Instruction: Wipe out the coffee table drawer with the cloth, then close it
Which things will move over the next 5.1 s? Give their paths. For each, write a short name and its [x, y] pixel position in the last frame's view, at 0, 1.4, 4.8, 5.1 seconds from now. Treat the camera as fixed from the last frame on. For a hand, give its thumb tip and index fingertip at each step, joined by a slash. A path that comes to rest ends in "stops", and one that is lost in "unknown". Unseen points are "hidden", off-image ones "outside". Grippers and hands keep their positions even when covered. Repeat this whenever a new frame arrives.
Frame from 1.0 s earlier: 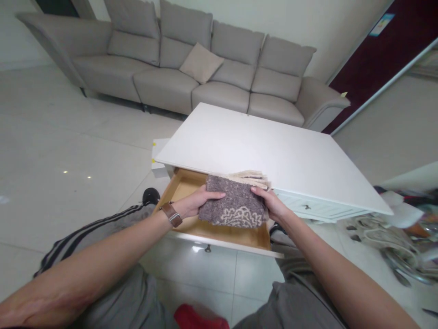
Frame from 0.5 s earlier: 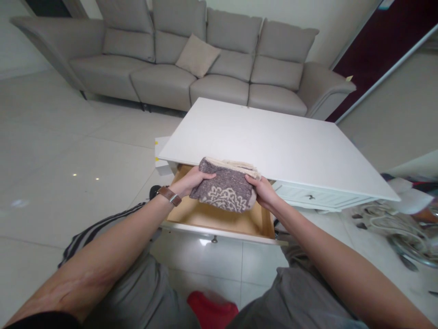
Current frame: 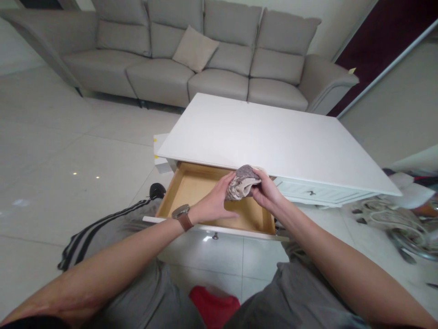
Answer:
grey-brown patterned cloth: [242, 183] [224, 189] [246, 183] [202, 175]
left hand: [239, 216]/[239, 173] [236, 203]/[237, 186] [246, 182]/[246, 180] [203, 175]/[205, 174]
right hand: [250, 170]/[249, 168] [259, 176]/[259, 179] [237, 242]/[220, 229] [238, 242]/[221, 229]

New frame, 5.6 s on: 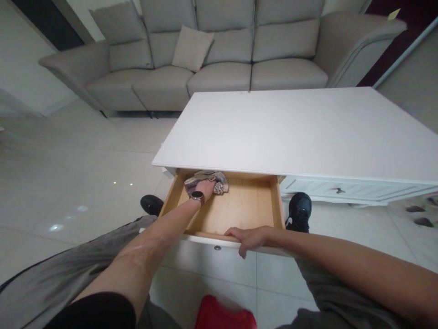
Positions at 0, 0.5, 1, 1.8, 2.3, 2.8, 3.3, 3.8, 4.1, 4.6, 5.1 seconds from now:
grey-brown patterned cloth: [207, 184] [182, 183] [180, 181] [174, 203] [168, 200] [171, 205] [176, 192] [184, 180] [181, 183] [175, 202] [174, 202]
left hand: [212, 187]/[215, 185] [180, 184]/[187, 180] [185, 186]/[191, 181] [176, 222]/[178, 219] [160, 209]/[163, 208] [165, 225]/[176, 211] [179, 205]/[181, 196] [187, 190]/[185, 182] [183, 197]/[184, 185] [172, 222]/[177, 203] [172, 221]/[177, 204]

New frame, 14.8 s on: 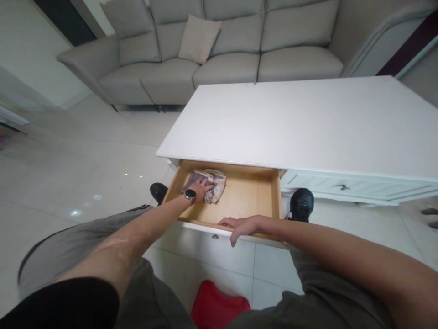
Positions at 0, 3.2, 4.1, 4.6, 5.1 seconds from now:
grey-brown patterned cloth: [207, 186] [226, 182] [220, 178] [265, 187] [259, 203]
left hand: [203, 200]/[213, 188] [228, 190]/[229, 177] [226, 173]/[211, 167] [271, 189]/[273, 179] [256, 217]/[266, 213]

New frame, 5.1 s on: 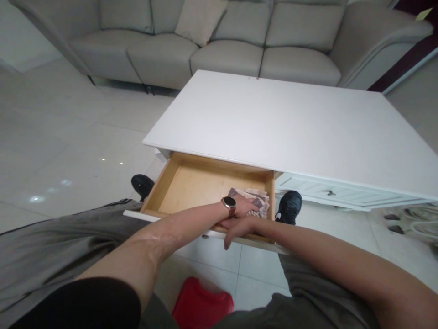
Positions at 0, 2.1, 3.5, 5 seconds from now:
grey-brown patterned cloth: [251, 203] [210, 171] [248, 201] [179, 195]
left hand: [247, 217]/[257, 214] [213, 181]/[216, 168] [245, 208]/[250, 212] [167, 198]/[173, 196]
right hand: [223, 249]/[207, 223] [224, 215]/[221, 212] [221, 231]/[223, 230] [223, 233]/[228, 232]

